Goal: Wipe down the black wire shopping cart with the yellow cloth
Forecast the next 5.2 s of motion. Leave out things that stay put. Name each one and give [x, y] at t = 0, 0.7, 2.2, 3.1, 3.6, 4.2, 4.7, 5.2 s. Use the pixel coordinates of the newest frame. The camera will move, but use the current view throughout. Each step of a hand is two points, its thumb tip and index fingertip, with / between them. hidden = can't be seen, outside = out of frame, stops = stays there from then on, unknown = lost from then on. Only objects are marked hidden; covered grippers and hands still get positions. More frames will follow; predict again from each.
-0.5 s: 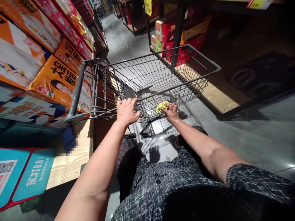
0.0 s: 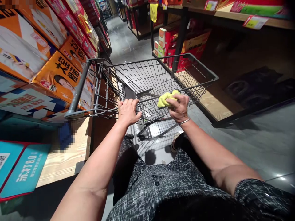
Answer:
black wire shopping cart: [144, 95] [141, 93] [134, 96] [136, 95] [136, 95] [137, 94] stops
yellow cloth: [167, 99] [168, 112] [151, 98] [174, 114] [182, 93] [184, 104] [185, 105] [195, 83]
left hand: [141, 111]/[139, 102] [142, 112]/[139, 102] [138, 110]/[135, 104] [139, 111]/[137, 104] [139, 111]/[137, 105] [139, 107]/[138, 102] stops
right hand: [170, 104]/[165, 101] [170, 115]/[169, 113] [157, 103]/[153, 95] [170, 109]/[172, 108] [181, 101]/[182, 96] [188, 107]/[186, 101] [186, 110]/[186, 106] [199, 92]/[196, 83]

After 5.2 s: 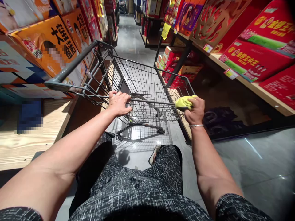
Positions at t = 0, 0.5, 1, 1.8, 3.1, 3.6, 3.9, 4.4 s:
black wire shopping cart: [134, 93] [135, 93] [140, 93] [145, 92] [150, 94] [150, 94] [149, 94] [150, 96]
yellow cloth: [185, 103] [179, 105] [181, 107] [171, 108] [161, 124] [160, 128] [162, 117] [161, 131]
left hand: [130, 107]/[130, 103] [133, 104]/[132, 97] [134, 105]/[134, 95] [145, 105]/[147, 94] [149, 97]/[147, 98] [149, 98]/[146, 97] [148, 98]/[145, 98] [149, 103]/[146, 98]
right hand: [186, 111]/[186, 103] [179, 109]/[180, 103] [180, 112]/[182, 105] [173, 114]/[175, 106] [163, 129]/[158, 127] [156, 131]/[154, 133] [164, 123]/[156, 121] [157, 133]/[154, 136]

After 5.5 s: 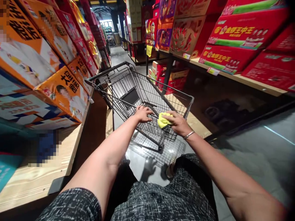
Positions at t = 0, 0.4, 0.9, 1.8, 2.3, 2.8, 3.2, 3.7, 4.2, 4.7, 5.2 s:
black wire shopping cart: [142, 104] [142, 103] [141, 101] [140, 101] [140, 102] [138, 102] [136, 102] [135, 102] [137, 102] stops
yellow cloth: [164, 120] [167, 140] [174, 121] [154, 138] [147, 142] [158, 122] [163, 120] [139, 140] [136, 137] [151, 142] [153, 124]
left hand: [152, 120]/[154, 115] [154, 119]/[153, 115] [155, 123]/[159, 116] [152, 122]/[149, 123] [142, 121]/[143, 124] [139, 121]/[139, 130] [139, 124]/[137, 130] [133, 123]/[130, 128] [127, 118]/[128, 124] [125, 117]/[127, 121] [125, 116]/[127, 122]
right hand: [170, 121]/[163, 116] [163, 143]/[162, 146] [179, 126]/[172, 122] [156, 144]/[151, 142] [150, 142]/[145, 142] [164, 125]/[157, 119] [169, 125]/[163, 117] [140, 144]/[137, 144] [137, 141]/[133, 140] [149, 146]/[148, 147] [155, 126]/[149, 124]

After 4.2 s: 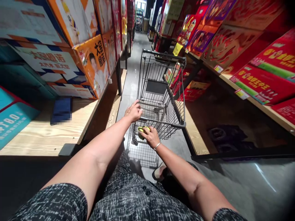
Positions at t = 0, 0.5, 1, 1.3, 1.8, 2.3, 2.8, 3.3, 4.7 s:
yellow cloth: [144, 131] [154, 140] [166, 124] [151, 134] [159, 123] [178, 122] [149, 117] [150, 120] [170, 129]
left hand: [142, 110]/[141, 115] [141, 108]/[141, 112] [142, 107]/[140, 113] [142, 107]/[141, 114] [142, 108]/[142, 110] [142, 108]/[142, 110] [142, 108]/[142, 112] [142, 108]/[141, 114] [153, 114]/[145, 116]
right hand: [143, 134]/[139, 133] [151, 143]/[149, 143] [167, 127]/[162, 123] [153, 137]/[149, 135] [163, 125]/[157, 120] [182, 129]/[178, 120] [146, 124]/[142, 117] [148, 125]/[145, 125] [168, 131]/[172, 128]

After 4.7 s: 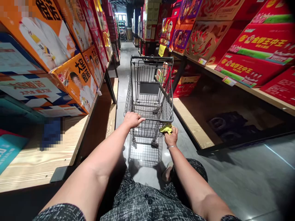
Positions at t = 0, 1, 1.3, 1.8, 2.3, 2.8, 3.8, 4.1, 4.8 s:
black wire shopping cart: [148, 99] [148, 98] [148, 100] [148, 100] [144, 101] [143, 102] [141, 104] [141, 104] [141, 101]
yellow cloth: [166, 130] [163, 128] [163, 122] [171, 118] [153, 121] [147, 144] [160, 133] [156, 136] [147, 122]
left hand: [145, 119]/[139, 121] [143, 117]/[140, 118] [148, 122]/[150, 118] [147, 122]/[146, 120] [138, 124]/[136, 124] [143, 127]/[140, 131] [152, 134]/[154, 134] [156, 129]/[156, 131] [150, 133]/[146, 130]
right hand: [165, 132]/[168, 129] [167, 131]/[165, 126] [165, 125]/[160, 120] [171, 120]/[169, 115] [150, 123]/[152, 119] [147, 146]/[147, 145] [155, 140]/[162, 126] [151, 146]/[152, 130] [145, 122]/[145, 121]

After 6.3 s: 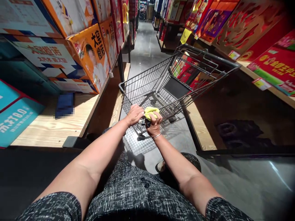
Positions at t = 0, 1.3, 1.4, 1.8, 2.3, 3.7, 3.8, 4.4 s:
black wire shopping cart: [165, 91] [173, 95] [174, 95] [174, 94] [173, 94] [167, 98] stops
yellow cloth: [151, 113] [147, 127] [148, 124] [158, 109] [150, 117] [167, 101] [161, 102] [163, 109]
left hand: [144, 112]/[142, 117] [151, 107]/[145, 114] [149, 106]/[144, 114] [144, 103]/[140, 110] [150, 104]/[148, 109] [153, 96]/[153, 102] stops
right hand: [148, 120]/[147, 114] [149, 131]/[144, 129] [150, 128]/[145, 126] [160, 115]/[155, 110] [155, 121]/[149, 117] [165, 109]/[162, 103] [158, 110]/[154, 105] [163, 115]/[159, 114]

